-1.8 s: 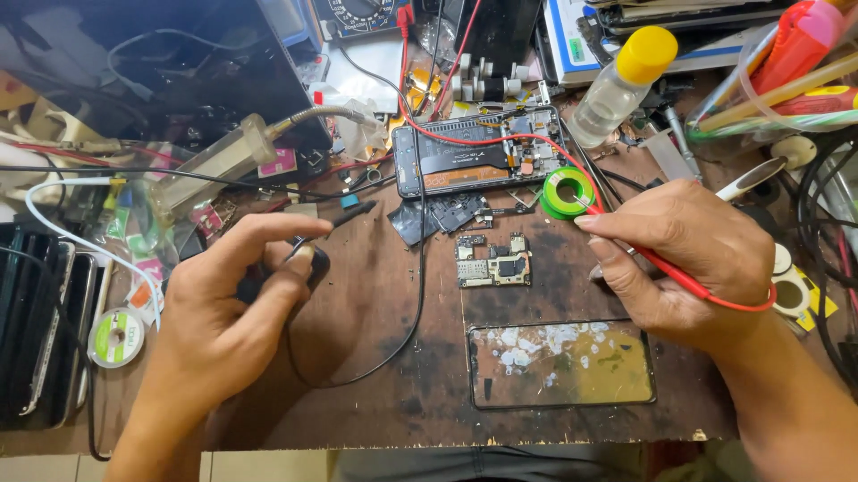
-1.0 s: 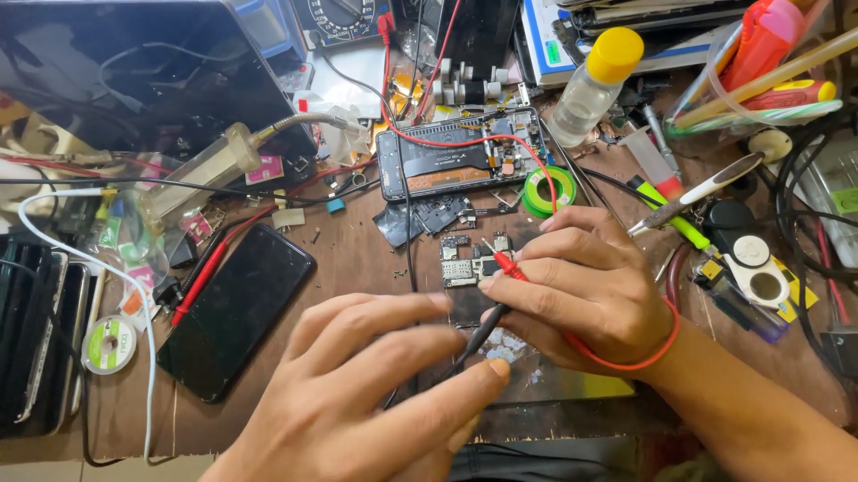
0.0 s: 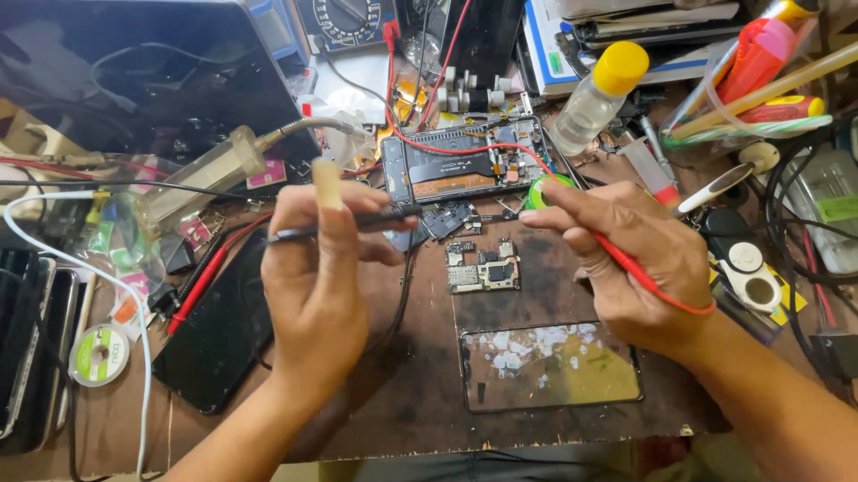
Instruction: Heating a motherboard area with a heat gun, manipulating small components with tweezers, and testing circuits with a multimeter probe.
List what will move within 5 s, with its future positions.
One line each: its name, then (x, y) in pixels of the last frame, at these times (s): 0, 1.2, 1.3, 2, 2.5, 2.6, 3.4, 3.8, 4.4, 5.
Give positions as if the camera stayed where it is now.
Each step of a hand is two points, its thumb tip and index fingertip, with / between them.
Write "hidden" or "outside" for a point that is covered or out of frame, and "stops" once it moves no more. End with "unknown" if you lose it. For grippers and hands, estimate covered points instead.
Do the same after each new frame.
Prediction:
red multimeter probe: (610, 249) (548, 261) stops
black multimeter probe: (369, 221) (420, 253) (423, 253) (436, 260) stops
left hand: (341, 213)/(362, 214) (453, 256)/(442, 257) (456, 256)/(445, 258) (460, 263)/(449, 255) stops
right hand: (561, 235)/(547, 187) (509, 259)/(498, 251) stops

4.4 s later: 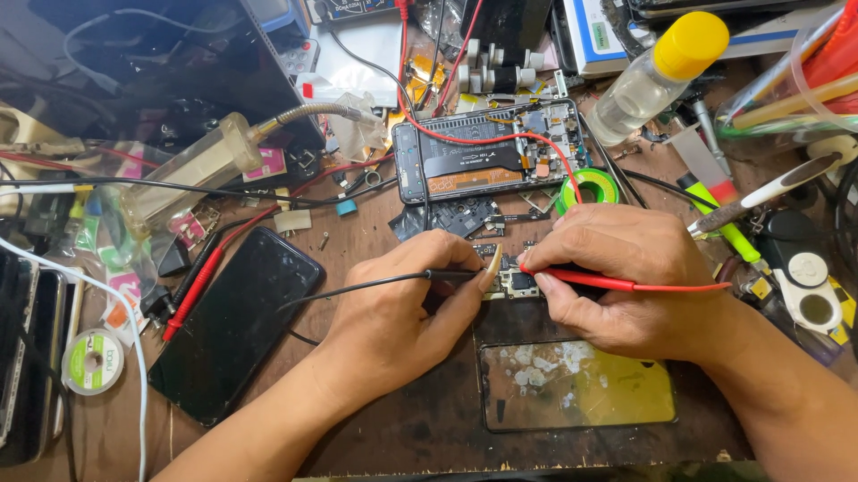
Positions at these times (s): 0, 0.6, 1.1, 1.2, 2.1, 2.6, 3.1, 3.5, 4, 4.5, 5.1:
red multimeter probe: (579, 278) (579, 279) (578, 279) (579, 279) (577, 279) (577, 279) (587, 271) (586, 268) (594, 268) (591, 265) (586, 263)
black multimeter probe: (453, 274) (453, 274) (453, 274) (454, 275) (455, 275) (457, 275) (455, 277) (454, 276) (407, 246) (434, 261) (440, 262)
left hand: (484, 278)/(473, 274) (483, 277)/(472, 273) (485, 277)/(474, 271) (483, 277)/(473, 271) (483, 278)/(471, 274) (484, 278)/(471, 275) (484, 278)/(469, 276) (482, 278)/(469, 276) (452, 254)/(444, 255) (459, 263)/(453, 271) (466, 266)/(459, 273)

